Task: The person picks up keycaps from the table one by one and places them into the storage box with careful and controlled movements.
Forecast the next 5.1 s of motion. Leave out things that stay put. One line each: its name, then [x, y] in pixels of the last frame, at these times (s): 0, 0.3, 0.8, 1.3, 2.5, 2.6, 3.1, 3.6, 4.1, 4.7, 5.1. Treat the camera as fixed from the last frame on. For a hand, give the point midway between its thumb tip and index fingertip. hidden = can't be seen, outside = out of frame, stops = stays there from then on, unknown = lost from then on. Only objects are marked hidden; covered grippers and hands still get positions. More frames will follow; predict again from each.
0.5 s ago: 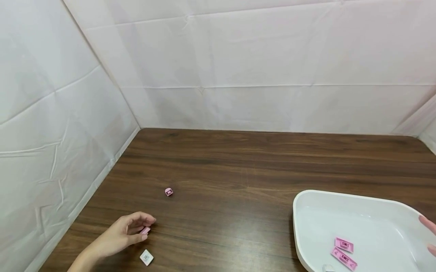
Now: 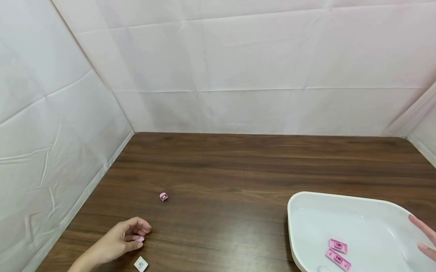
pink oblong keycap: [138, 239] [138, 240] [140, 240] [141, 241] [144, 240] [145, 240] [150, 239] [156, 239] [161, 237] [170, 236] [175, 234]
left hand: [152, 232] [154, 234] [156, 232] [156, 235] [159, 232] [160, 231] [163, 234] [168, 234] [173, 232] [180, 232] [185, 230]

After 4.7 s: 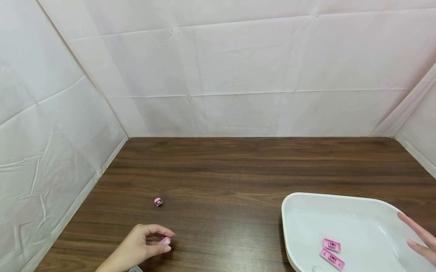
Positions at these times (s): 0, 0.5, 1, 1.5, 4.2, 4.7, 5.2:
pink oblong keycap: [165, 241] [170, 239] [175, 237] [182, 235] [226, 233] [236, 233] [246, 233]
left hand: [176, 236] [180, 235] [185, 233] [193, 232] [235, 230] [245, 232] [255, 231]

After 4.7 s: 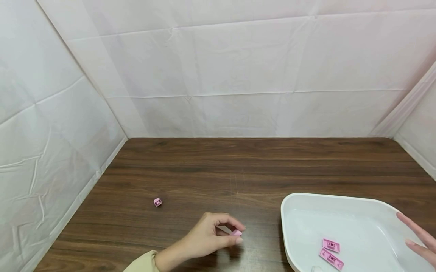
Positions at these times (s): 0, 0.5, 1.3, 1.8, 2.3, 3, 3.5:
pink oblong keycap: [236, 233] [246, 234] [267, 237] [274, 237] [282, 239] [294, 240] [300, 240]
left hand: [244, 232] [254, 232] [276, 237] [283, 238] [291, 239] [302, 241] [308, 240]

